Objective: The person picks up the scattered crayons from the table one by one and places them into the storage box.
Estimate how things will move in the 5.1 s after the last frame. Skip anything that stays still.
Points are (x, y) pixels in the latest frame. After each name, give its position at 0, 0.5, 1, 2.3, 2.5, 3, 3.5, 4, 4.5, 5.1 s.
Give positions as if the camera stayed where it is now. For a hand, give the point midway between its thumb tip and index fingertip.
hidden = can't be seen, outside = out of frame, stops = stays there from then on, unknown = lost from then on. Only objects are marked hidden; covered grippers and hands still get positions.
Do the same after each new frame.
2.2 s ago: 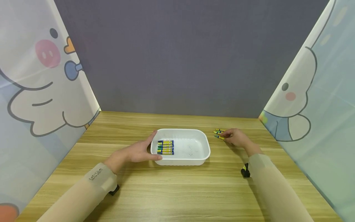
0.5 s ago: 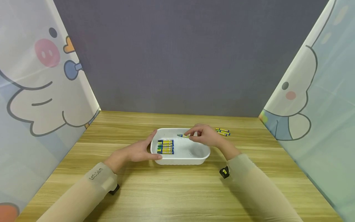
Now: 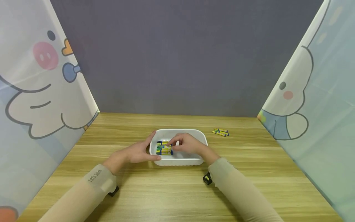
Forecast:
teal crayon with yellow wrapper: (165, 147) (164, 155) (165, 156) (168, 155) stops
pale yellow crayon with yellow wrapper: (219, 134) (219, 134) (219, 134) (219, 134) (219, 134) (219, 134) (219, 133) (208, 126) (185, 132) (179, 138)
right hand: (168, 150) (168, 158) (168, 158) (222, 133) (225, 135) (223, 136) (222, 136) (211, 129) (187, 134) (181, 140)

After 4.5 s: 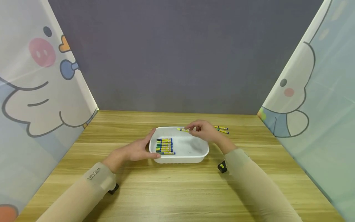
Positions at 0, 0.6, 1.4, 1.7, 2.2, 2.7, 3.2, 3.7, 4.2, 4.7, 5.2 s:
pale yellow crayon with yellow wrapper: (185, 130) (179, 136) (180, 140) stops
green crayon with yellow wrapper: (222, 131) (222, 131) (222, 131) (222, 131) (222, 131) (222, 131) (222, 131) (222, 130) (218, 127) (199, 126) (185, 133)
right hand: (187, 132) (181, 138) (181, 141) (181, 142) (181, 140) (201, 124) (225, 131) (228, 133) (221, 129) (202, 128) (188, 136)

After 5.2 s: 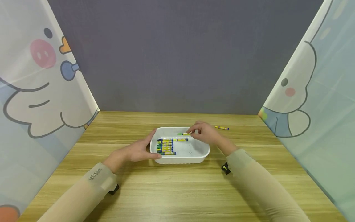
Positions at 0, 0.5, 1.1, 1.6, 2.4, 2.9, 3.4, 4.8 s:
green crayon with yellow wrapper: (185, 134) (181, 140) stops
ochre crayon with yellow wrapper: (222, 128) (222, 128) (222, 128) (222, 128) (222, 128) (221, 127) (222, 126) (181, 140)
right hand: (189, 136) (184, 142) (185, 145) (185, 144) (219, 126) (225, 129) (225, 128) (183, 142)

